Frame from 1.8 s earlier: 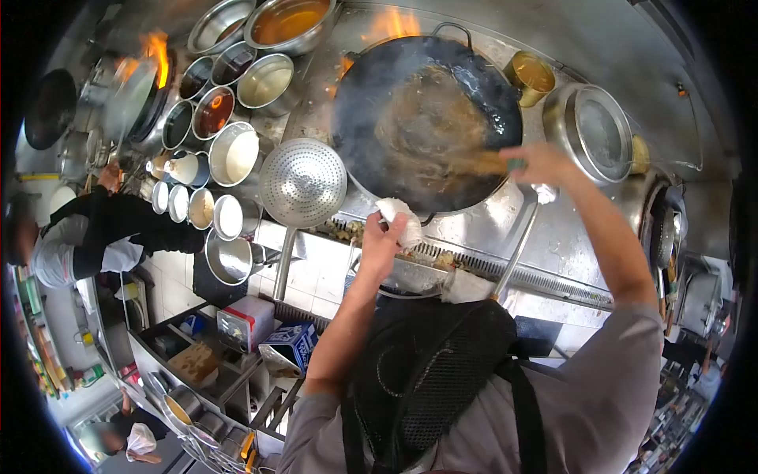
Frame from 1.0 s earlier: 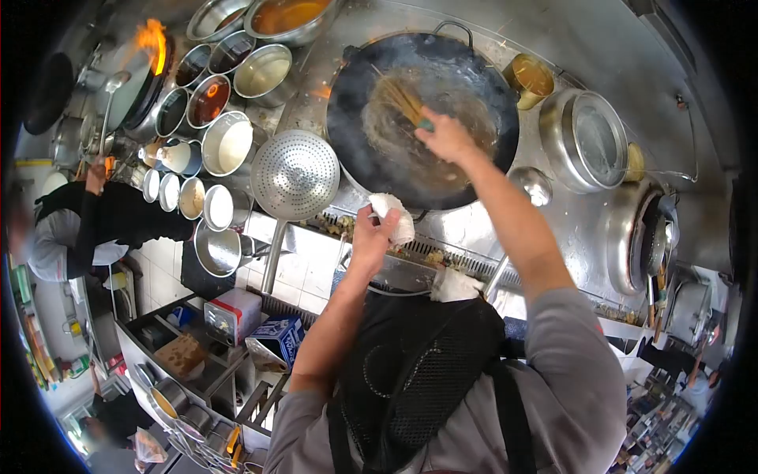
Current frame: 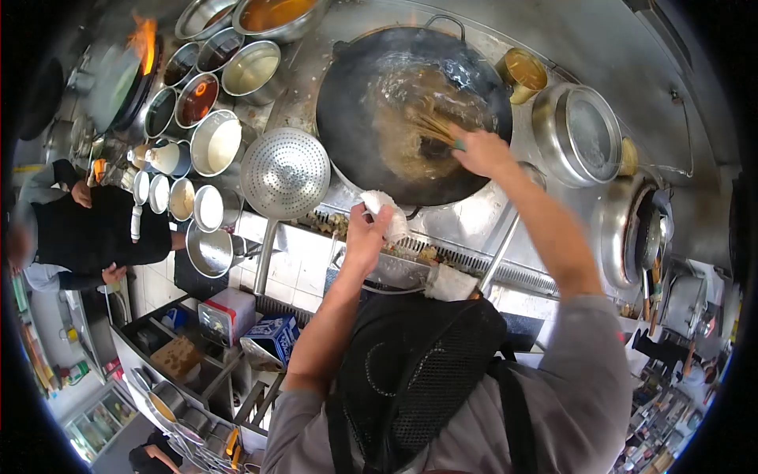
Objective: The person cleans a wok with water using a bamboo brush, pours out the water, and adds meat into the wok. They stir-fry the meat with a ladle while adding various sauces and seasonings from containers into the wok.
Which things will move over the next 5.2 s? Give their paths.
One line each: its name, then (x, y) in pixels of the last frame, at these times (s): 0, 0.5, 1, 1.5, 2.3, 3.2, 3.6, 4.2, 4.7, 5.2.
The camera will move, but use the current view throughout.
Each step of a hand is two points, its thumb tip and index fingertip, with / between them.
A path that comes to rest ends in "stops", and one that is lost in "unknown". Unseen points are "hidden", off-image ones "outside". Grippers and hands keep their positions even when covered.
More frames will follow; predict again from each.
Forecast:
large black wok: (413, 116) (412, 118) (414, 117) (413, 115) (414, 115) (414, 116) (415, 116) (415, 115) (408, 113) (450, 114)
bamboo wok brush: (439, 130) (459, 139) (490, 145) (380, 138) (374, 144) (460, 160) (365, 122) (514, 182) (498, 272) (484, 163)
white cloth: (386, 213) (386, 214) (386, 214) (386, 214) (386, 212) (386, 213) (385, 214) (389, 210) (379, 214) (397, 238)
left hand: (386, 204)/(376, 199) (387, 206)/(375, 201) (387, 206)/(374, 200) (388, 205)/(373, 200) (389, 205)/(372, 201) (386, 207)/(371, 199) (387, 206)/(370, 199) (393, 192)/(393, 188) (387, 207)/(382, 194) (415, 242)/(395, 218)
right hand: (456, 155)/(453, 131) (470, 161)/(463, 137) (515, 173)/(505, 145) (400, 163)/(402, 134) (397, 174)/(398, 144) (485, 174)/(472, 146) (381, 149)/(384, 123) (502, 232)/(525, 204) (475, 308)/(503, 290) (505, 206)/(492, 177)

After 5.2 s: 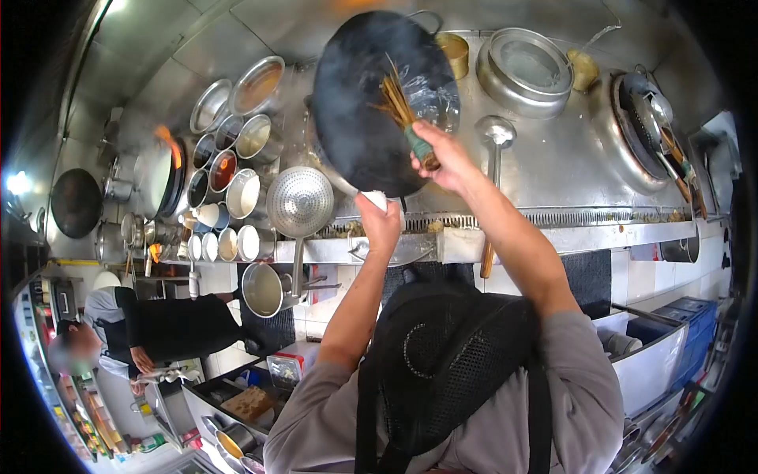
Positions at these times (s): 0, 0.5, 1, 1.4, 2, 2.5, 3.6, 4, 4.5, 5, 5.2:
large black wok: (385, 104) (427, 99) (389, 117) (374, 118) stops
bamboo wok brush: (406, 116) (397, 150) (488, 118) (468, 209) (463, 218) stops
white cloth: (375, 200) (376, 191) (377, 192) (379, 189) (335, 247) hidden hidden (328, 251) stops
steel ladle with wooden handle: (493, 190) (493, 190) (493, 190) (493, 190) (507, 160) (553, 123) (555, 96) (553, 88) (551, 94) (528, 58) (543, 79)
left hand: (390, 199)/(367, 186) (388, 195)/(363, 169) (377, 183)/(370, 184) (367, 178)/(363, 186) (336, 252)/(322, 236) (336, 222)/(310, 213) (547, 94)/(540, 81) (421, 168)/(417, 159) (374, 203)/(369, 196) (401, 199)/(396, 187) (398, 202)/(392, 192)
right hand: (418, 127)/(416, 121) (425, 182)/(427, 157) (479, 168)/(498, 142) (463, 237)/(477, 214) (506, 189)/(519, 181) (551, 110)/(558, 104) (544, 115)/(549, 113) (544, 85)/(545, 84) (549, 95)/(551, 92) (526, 63)/(528, 66) (540, 84)/(544, 72)

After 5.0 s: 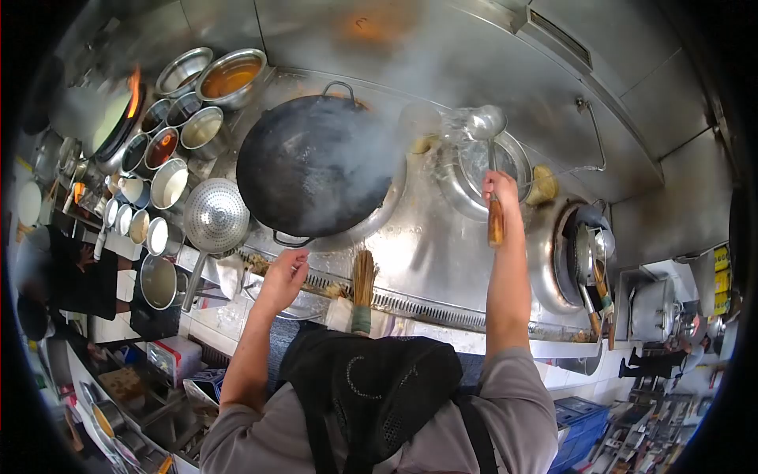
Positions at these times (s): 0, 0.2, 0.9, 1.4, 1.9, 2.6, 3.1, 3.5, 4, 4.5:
steel ladle with wooden handle: (491, 169) (497, 190) (488, 230) (494, 207) (499, 216) (506, 216) (500, 217) (455, 226) (418, 279) (394, 287)
left hand: (305, 264)/(305, 251) (300, 267)/(298, 255) (359, 164)/(356, 157) (329, 172)/(324, 151) (425, 178)/(423, 162) (475, 206)/(472, 189) (287, 214)/(286, 205) (363, 170)/(360, 170) (232, 226)/(225, 214) (241, 273)/(227, 256)
right hand: (488, 171)/(488, 176) (492, 192)/(502, 183) (495, 229)/(485, 220) (486, 222)/(498, 203) (482, 221)/(480, 216) (484, 233)/(488, 232) (501, 217)/(501, 224) (471, 232)/(463, 224) (425, 301)/(435, 280) (355, 299)/(376, 288)

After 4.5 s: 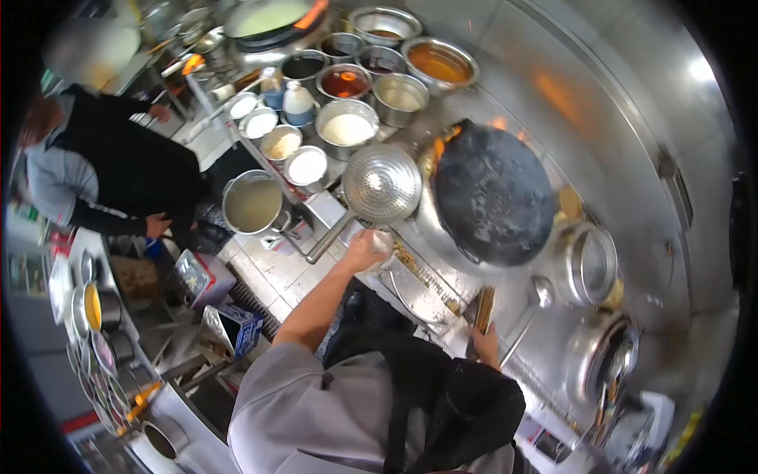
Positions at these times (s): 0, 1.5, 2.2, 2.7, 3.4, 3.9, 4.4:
bamboo wok brush: (481, 318) (505, 247) (496, 181) (490, 190) (486, 176) (511, 181) (522, 205)
white cloth: (378, 246) (463, 253) (459, 258) stops
left hand: (384, 252)/(375, 229) (467, 245)/(458, 240) (469, 249)/(469, 244) stops
right hand: (473, 324)/(487, 321) (513, 271)/(523, 249) (498, 209)/(506, 190) (497, 213)/(505, 197) (483, 199)/(493, 189) (503, 204)/(514, 192) (520, 227)/(526, 209)

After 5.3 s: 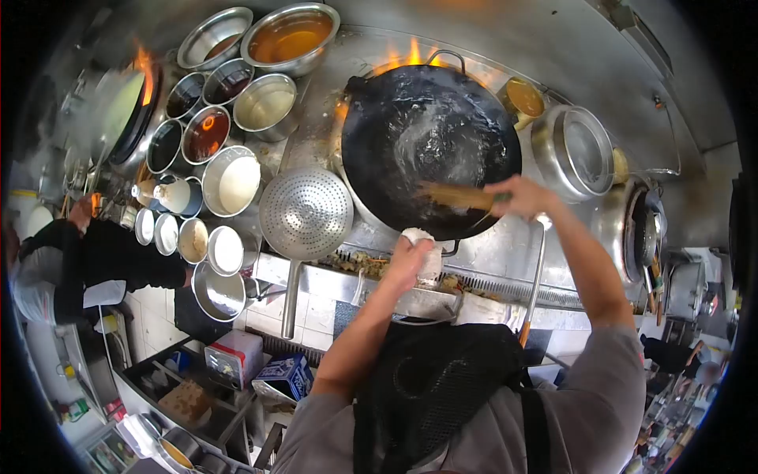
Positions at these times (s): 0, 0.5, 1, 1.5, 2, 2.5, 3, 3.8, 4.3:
large black wok: (431, 152) (430, 151) (432, 152) (435, 151) (437, 154) (439, 161) (496, 157) (457, 145) (435, 157)
bamboo wok brush: (462, 197) (483, 181) (425, 197) (379, 148) (564, 194) (553, 301) (593, 226) (686, 259) (555, 299)
white cloth: (424, 252) (426, 254) (423, 249) (415, 249) (410, 240) (402, 233) (412, 249) (396, 220) (405, 232)
left hand: (428, 240)/(428, 233) (430, 239)/(428, 232) (430, 240)/(429, 232) (429, 238)/(428, 231) (431, 231)/(430, 227) (435, 239)/(433, 233) (467, 273)/(444, 254) (431, 231)/(413, 217) (434, 232)/(432, 230)
right hand: (487, 205)/(480, 183) (498, 202)/(497, 174) (452, 219)/(449, 185) (398, 183)/(400, 153) (549, 227)/(566, 203) (526, 332)/(551, 313) (585, 243)/(571, 226) (638, 249)/(660, 235) (532, 330)/(558, 311)

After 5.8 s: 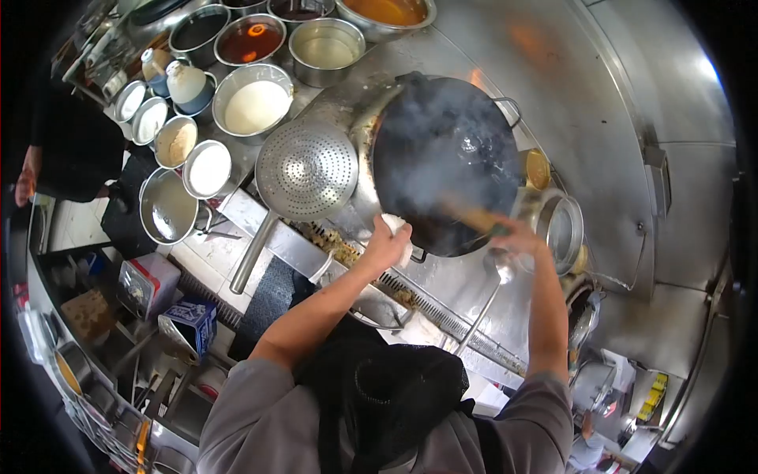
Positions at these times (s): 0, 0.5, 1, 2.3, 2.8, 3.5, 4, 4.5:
bamboo wok brush: (476, 219) (479, 235) (436, 306) (445, 297) (445, 297) hidden hidden hidden
white cloth: (399, 236) (378, 237) (312, 259) (297, 259) stops
steel ladle with wooden handle: (484, 310) (484, 310) (484, 310) (575, 257) (396, 32) (472, 239) (454, 280) (432, 326)
small steel bowl of meat: hidden hidden hidden outside outside outside outside (234, 469)
left hand: (406, 222)/(391, 216) (390, 224)/(376, 218) (321, 267)/(317, 238) (281, 345)/(272, 341) (244, 312)/(244, 311) (219, 412)/(211, 411) unknown
right hand: (492, 235)/(496, 209) (491, 246)/(488, 222) (460, 321)/(480, 313) (547, 255)/(567, 233) (400, 51)/(401, 49) (465, 270)/(474, 251) unknown

